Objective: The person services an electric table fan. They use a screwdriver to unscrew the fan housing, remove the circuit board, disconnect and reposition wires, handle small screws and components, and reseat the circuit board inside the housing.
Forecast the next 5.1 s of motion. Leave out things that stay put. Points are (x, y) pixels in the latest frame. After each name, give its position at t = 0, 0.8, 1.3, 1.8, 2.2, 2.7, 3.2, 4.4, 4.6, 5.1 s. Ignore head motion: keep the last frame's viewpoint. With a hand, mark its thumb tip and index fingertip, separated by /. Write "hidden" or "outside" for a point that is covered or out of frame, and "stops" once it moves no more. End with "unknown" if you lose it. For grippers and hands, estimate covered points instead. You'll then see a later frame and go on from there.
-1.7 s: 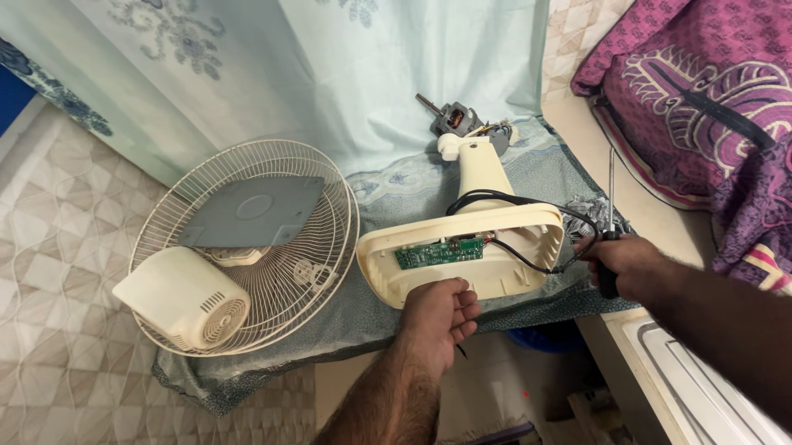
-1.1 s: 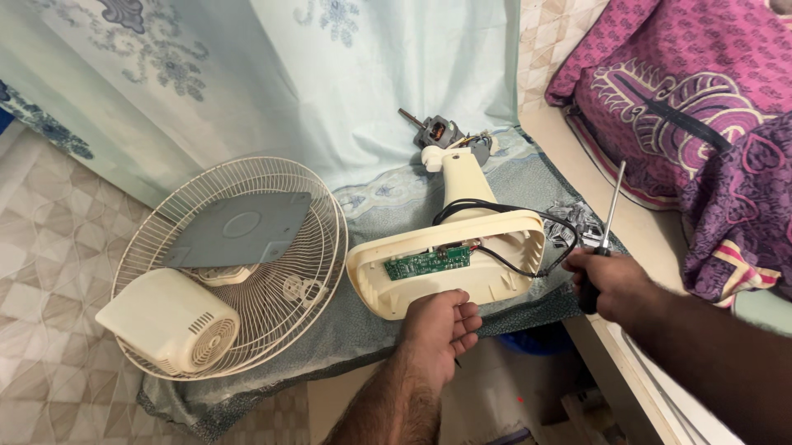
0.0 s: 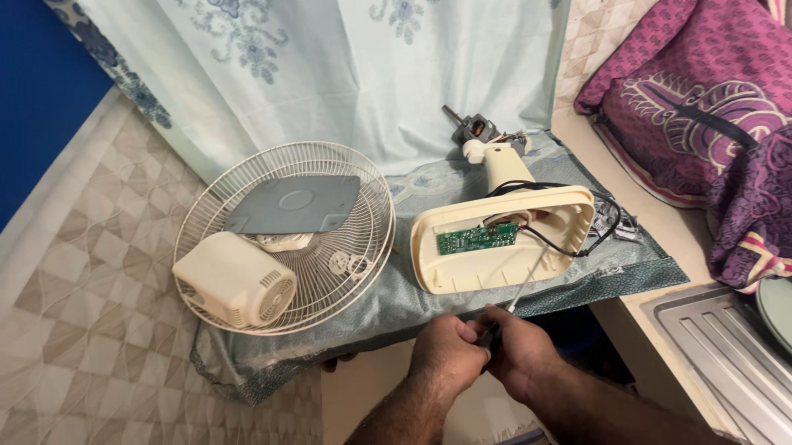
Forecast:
black-handled screwdriver: (509, 311) (457, 328) (463, 324) (463, 329) (460, 324) stops
left hand: (484, 355)/(470, 342) (461, 382)/(455, 383) (472, 375)/(464, 379) (472, 383)/(462, 385) (484, 373)/(460, 348) (485, 365)/(475, 369) (479, 360)/(478, 365) (458, 346)/(473, 354) (454, 348)/(477, 358) (458, 349)/(467, 354)
right hand: (492, 310)/(482, 321) (449, 334)/(440, 336) (457, 331)/(447, 331) (458, 337)/(448, 336) (462, 325)/(443, 329) (467, 320)/(449, 327) (460, 320)/(460, 324) (478, 314)/(466, 331) (476, 327)/(453, 347) (465, 326)/(460, 342)

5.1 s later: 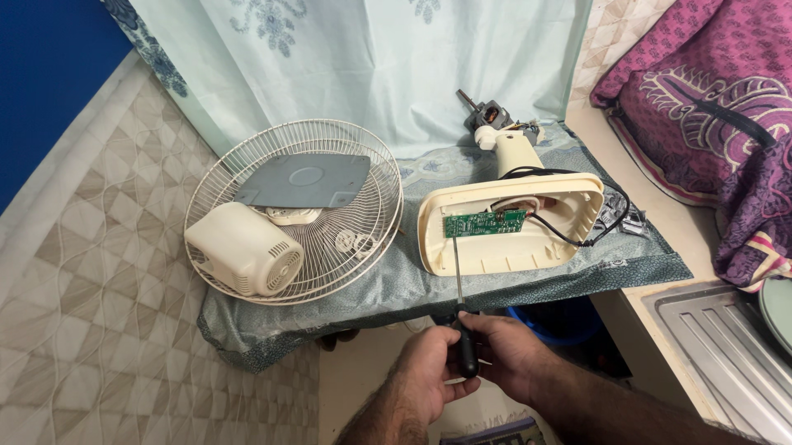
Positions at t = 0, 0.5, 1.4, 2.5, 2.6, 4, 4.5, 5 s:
left hand: (455, 335)/(465, 341) (475, 343)/(477, 351) (458, 332)/(476, 346) (464, 337)/(473, 339) (461, 334)/(477, 338) (456, 334)/(471, 331) (470, 324)/(475, 333) (458, 327)/(474, 334)
right hand: (464, 313)/(458, 329) (459, 315)/(461, 332) (469, 318)/(455, 330) (477, 299)/(451, 321) (475, 305)/(451, 322) (471, 301)/(448, 317) (461, 299)/(458, 315) (468, 293)/(457, 310)

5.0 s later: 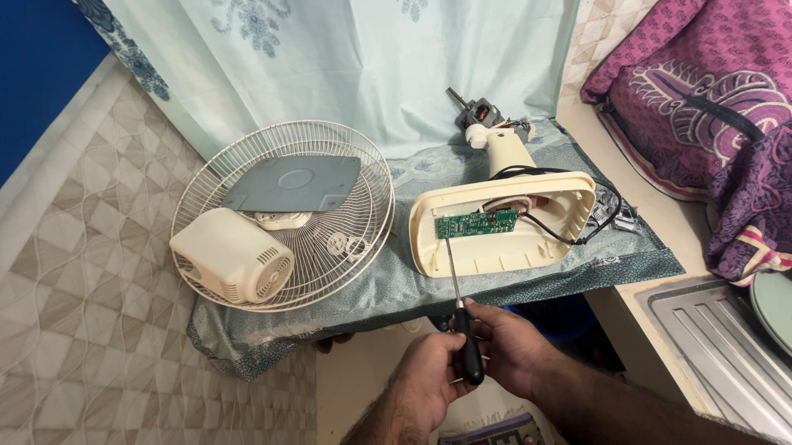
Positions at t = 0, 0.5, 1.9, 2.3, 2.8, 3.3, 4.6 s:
black-handled screwdriver: (459, 308) (456, 309) (459, 308) (456, 309) (464, 312) (469, 314) (481, 312)
left hand: (460, 336)/(477, 341) (453, 343)/(472, 344) (457, 334)/(474, 336) (460, 331)/(474, 336) (448, 331)/(458, 341) (455, 277)/(441, 270) (467, 257)/(449, 246)
right hand: (470, 300)/(459, 318) (470, 318)/(450, 330) (473, 317)/(449, 327) (464, 316)/(461, 330) (465, 313)/(469, 322) (475, 318)/(473, 320) (478, 323)/(483, 315)

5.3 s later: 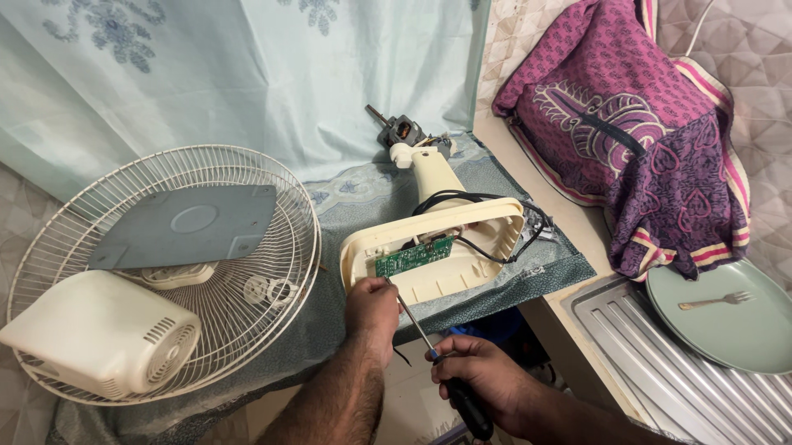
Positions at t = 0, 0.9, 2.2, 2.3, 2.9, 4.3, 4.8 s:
black-handled screwdriver: (434, 356) (443, 369) (455, 373) (458, 373) (480, 348) (538, 334) (551, 318)
green circuit board: (415, 257) (413, 264) (414, 275) stops
left hand: (393, 290)/(392, 284) (386, 288)/(389, 290) (387, 289)/(389, 290) (389, 291)/(392, 292) (436, 322)/(429, 317) (506, 333)/(506, 327) (472, 314)/(472, 317)
right hand: (436, 371)/(434, 361) (445, 390)/(442, 374) (456, 399)/(455, 377) (457, 399)/(456, 377) (467, 354)/(468, 352) (521, 332)/(516, 333) (533, 314)/(533, 312)

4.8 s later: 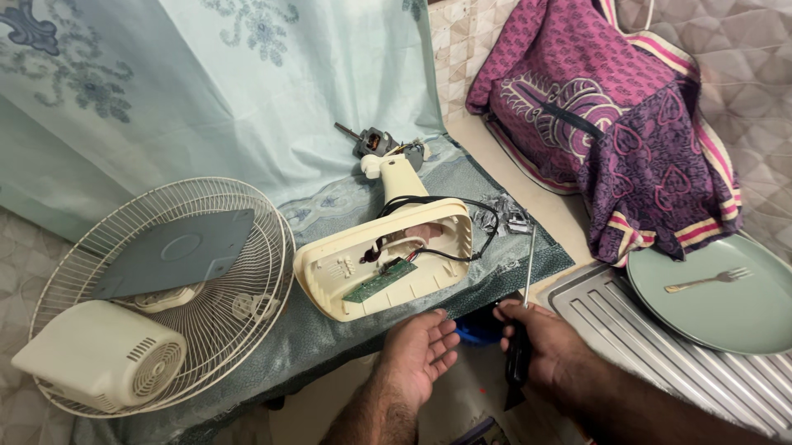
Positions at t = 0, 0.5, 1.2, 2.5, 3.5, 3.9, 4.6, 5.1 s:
black-handled screwdriver: (523, 311) (519, 260) (495, 232) (504, 238) (490, 250) (486, 246) hidden hidden
left hand: (439, 313)/(443, 316) (402, 303)/(408, 304) (387, 317)/(396, 318) (376, 338)/(384, 339) (385, 322)/(394, 323) (390, 302)/(395, 303) (423, 169)/(427, 182) (405, 209)/(402, 208)
right hand: (506, 309)/(506, 307) (499, 263)/(501, 265) (483, 237)/(482, 239) (493, 260)/(494, 248) (501, 277)/(505, 274) (495, 270)/(492, 268) (461, 179)/(460, 181) (431, 220)/(434, 227)

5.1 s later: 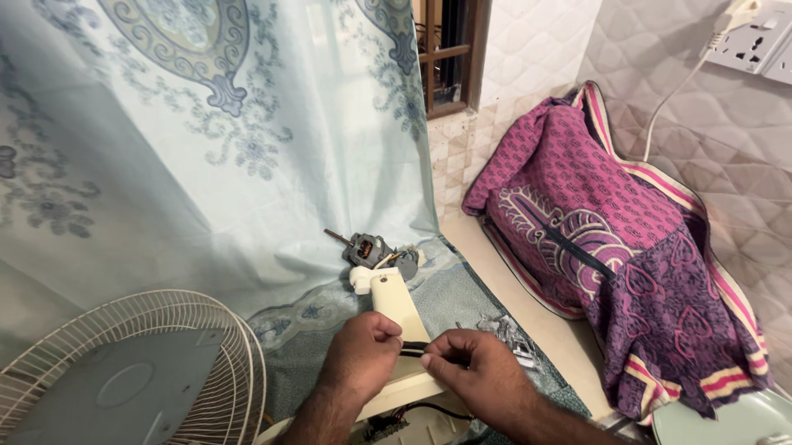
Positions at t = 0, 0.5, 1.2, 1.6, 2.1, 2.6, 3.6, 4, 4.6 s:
black power cord: (413, 349) (411, 344) (402, 317) (393, 304) (402, 309) (400, 308) (396, 302) (396, 301) (392, 307)
left hand: (398, 340)/(395, 335) (382, 353)/(394, 325) (388, 334)/(376, 334) (379, 322)/(371, 318) (383, 329)/(382, 314) (386, 314)/(383, 307) (357, 315)/(365, 292) (377, 343)/(369, 333) (375, 352)/(367, 334)
right hand: (428, 365)/(431, 369) (437, 354)/(432, 342) (431, 327)/(424, 320) (405, 351)/(412, 307) (411, 349)/(417, 315) (412, 349)/(419, 311) (412, 353)/(417, 309) (412, 353)/(418, 306) (411, 351)/(415, 302)

